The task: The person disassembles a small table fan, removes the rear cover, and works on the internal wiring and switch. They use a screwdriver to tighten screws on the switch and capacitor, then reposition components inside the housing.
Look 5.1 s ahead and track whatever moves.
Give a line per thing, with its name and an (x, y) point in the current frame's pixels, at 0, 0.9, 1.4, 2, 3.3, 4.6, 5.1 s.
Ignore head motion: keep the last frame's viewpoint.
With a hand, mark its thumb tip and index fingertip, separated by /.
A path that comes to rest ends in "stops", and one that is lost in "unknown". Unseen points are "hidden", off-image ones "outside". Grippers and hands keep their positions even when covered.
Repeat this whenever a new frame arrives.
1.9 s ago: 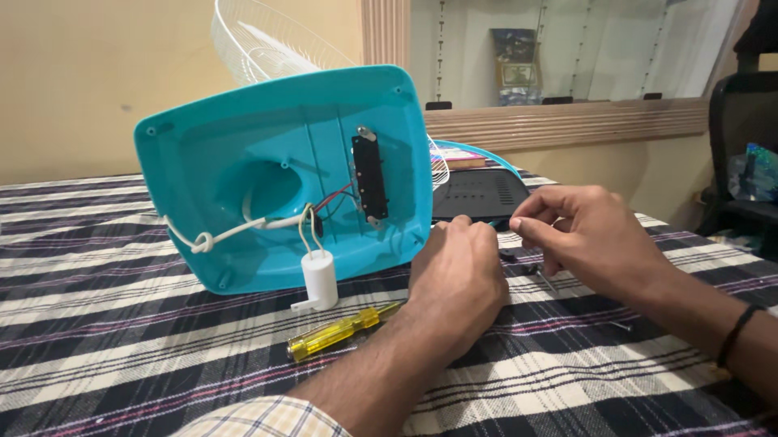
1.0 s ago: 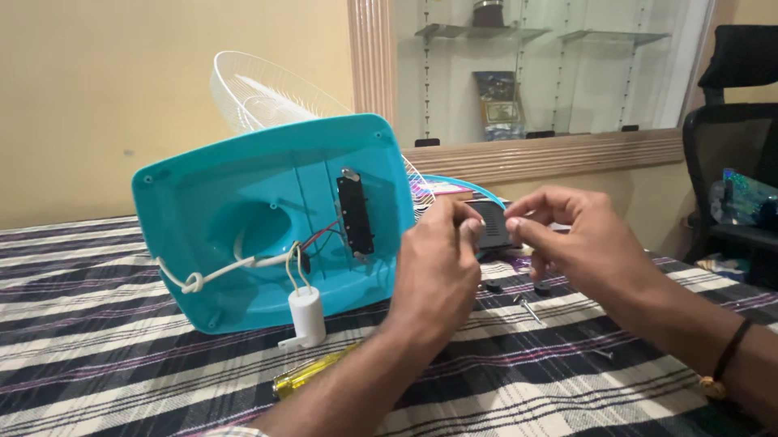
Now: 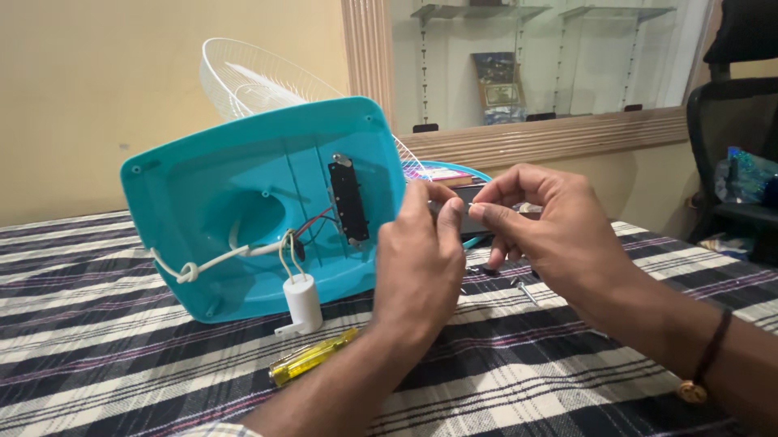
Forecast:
small silver screw: (469, 206) (386, 230) (364, 240) (365, 235) (362, 236) (360, 236) (368, 238)
left hand: (456, 200)/(449, 204) (351, 241)/(283, 110) (356, 240)/(302, 140) (355, 235)/(310, 186) (356, 236)/(309, 191) stops
right hand: (476, 210)/(475, 209) (392, 236)/(395, 239) (374, 246)/(380, 238) (372, 246)/(380, 239) (369, 242)/(383, 242) (370, 232)/(377, 234) (375, 224)/(390, 238)

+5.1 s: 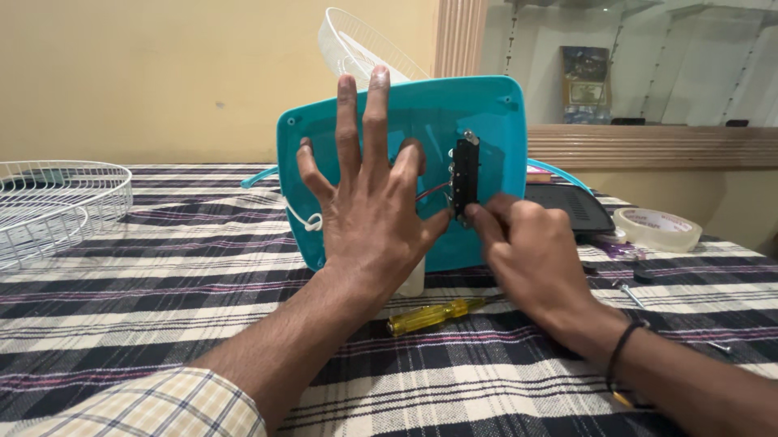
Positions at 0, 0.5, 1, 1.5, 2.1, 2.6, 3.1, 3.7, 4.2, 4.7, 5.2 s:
left hand: (446, 218)/(412, 172) (444, 216)/(410, 170) (445, 219)/(411, 169) (444, 218)/(410, 167) (432, 215)/(403, 167) (440, 212)/(408, 162) (450, 195)/(438, 158) (493, 230)/(484, 217) (498, 254)/(488, 244) (490, 217)/(490, 205) (488, 273)/(478, 251)
right hand: (472, 210)/(482, 226) (467, 235)/(467, 222) (467, 236)/(487, 223) (472, 232)/(475, 221) (470, 232)/(472, 215) (474, 219)/(489, 224) (555, 191)/(564, 223) (565, 218)/(574, 205) (612, 214)/(609, 213) (563, 229)/(556, 214) (547, 231)/(544, 229)

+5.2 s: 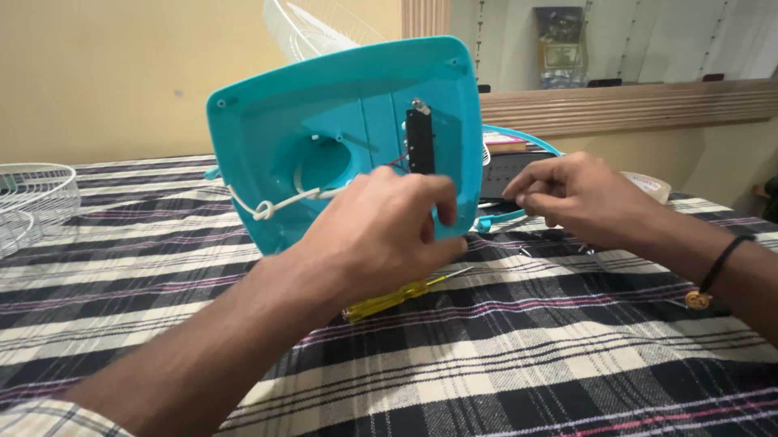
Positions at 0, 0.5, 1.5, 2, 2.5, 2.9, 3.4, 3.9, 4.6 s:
yellow-handled screwdriver: (396, 296) (396, 296) (518, 313) (533, 325) stops
small silver screw: (524, 252) (524, 252) (524, 252) (524, 252) (530, 226) (536, 203) (543, 173) (540, 176) (497, 173)
left hand: (450, 248)/(440, 226) (450, 257)/(449, 255) (502, 267)/(481, 255) (523, 208)/(511, 202) (535, 226)/(529, 218) (543, 221)/(542, 214) (535, 169)/(539, 186) (531, 177)/(533, 182) (369, 171)/(367, 168)
right hand: (518, 202)/(517, 200) (523, 193)/(517, 193) (581, 208)/(582, 207) (581, 202)/(577, 199) (584, 190)/(579, 194) (579, 191)/(566, 193) (560, 172)/(538, 170) (544, 185)/(541, 184) (511, 182)/(513, 190)

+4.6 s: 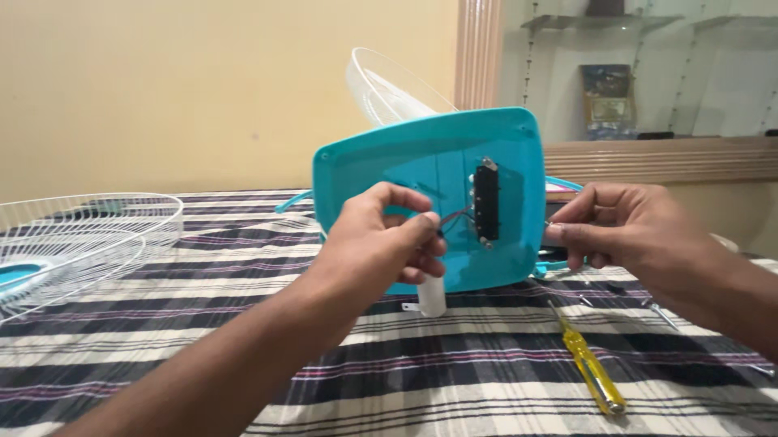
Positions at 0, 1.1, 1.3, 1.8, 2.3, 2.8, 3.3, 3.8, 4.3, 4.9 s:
white cylindrical capacitor: (432, 294) (431, 204) (435, 224) (432, 215) (425, 223) (438, 213) (440, 213) (442, 209) (438, 209) (436, 214)
small silver screw: (547, 223) (461, 217) (457, 221) (436, 248) (460, 222) (433, 244) (435, 238) (436, 232) (431, 235) (429, 238)
left hand: (433, 219)/(427, 215) (434, 204)/(418, 199) (438, 222)/(428, 215) (429, 239)/(423, 220) (430, 221)/(419, 216) (446, 211)/(434, 217) (385, 177)/(384, 186) (403, 229)/(378, 161) (432, 247)/(417, 219) (427, 239)/(421, 224)
right hand: (559, 231)/(561, 239) (465, 225)/(472, 230) (461, 227)/(467, 230) (445, 255)/(442, 245) (472, 231)/(472, 226) (441, 250)/(441, 248) (439, 243)/(443, 237) (438, 237)/(446, 235) (436, 240)/(447, 234) (437, 247)/(442, 245)

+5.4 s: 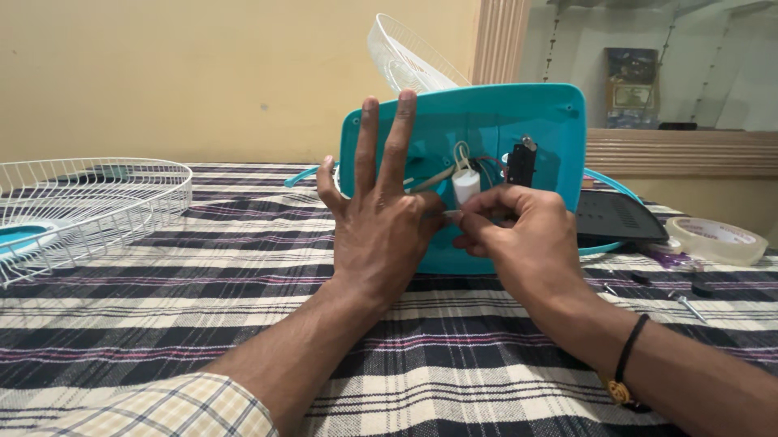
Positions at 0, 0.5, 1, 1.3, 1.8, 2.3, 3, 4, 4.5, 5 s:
left hand: (453, 224)/(443, 205) (436, 194)/(434, 129) (447, 208)/(448, 187) (445, 206)/(442, 180) (446, 201)/(445, 178) (441, 192)/(435, 177) (441, 182)/(437, 177) stops
right hand: (460, 214)/(462, 215) (463, 215)/(461, 209) (461, 214)/(459, 210) (457, 217)/(457, 213) (452, 220)/(454, 217) (451, 221)/(453, 219) (447, 227)/(449, 229) (450, 228)/(452, 229) (454, 230)/(457, 228) (455, 225)/(456, 207)

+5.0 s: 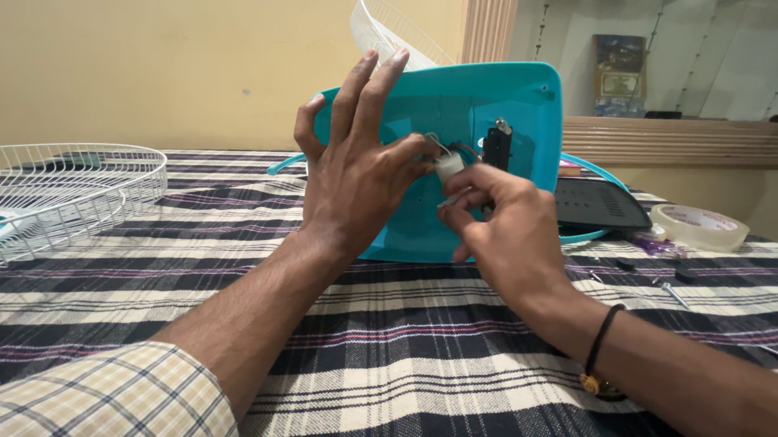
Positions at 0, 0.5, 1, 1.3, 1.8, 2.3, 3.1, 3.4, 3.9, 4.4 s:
left hand: (433, 167)/(423, 162) (433, 167)/(420, 157) (425, 174)/(413, 149) (425, 172)/(413, 151) (426, 173)/(414, 153) (425, 172)/(413, 153) (422, 174)/(414, 151) (422, 172)/(414, 151) (424, 205)/(412, 201) (418, 212)/(425, 214)
right hand: (441, 211)/(443, 193) (444, 200)/(441, 198) (434, 212)/(429, 202) (429, 209)/(425, 200) (432, 210)/(429, 199) (430, 211)/(426, 207) (424, 210)/(433, 202) (429, 209)/(432, 210) (430, 209)/(447, 210) (429, 203)/(454, 207)

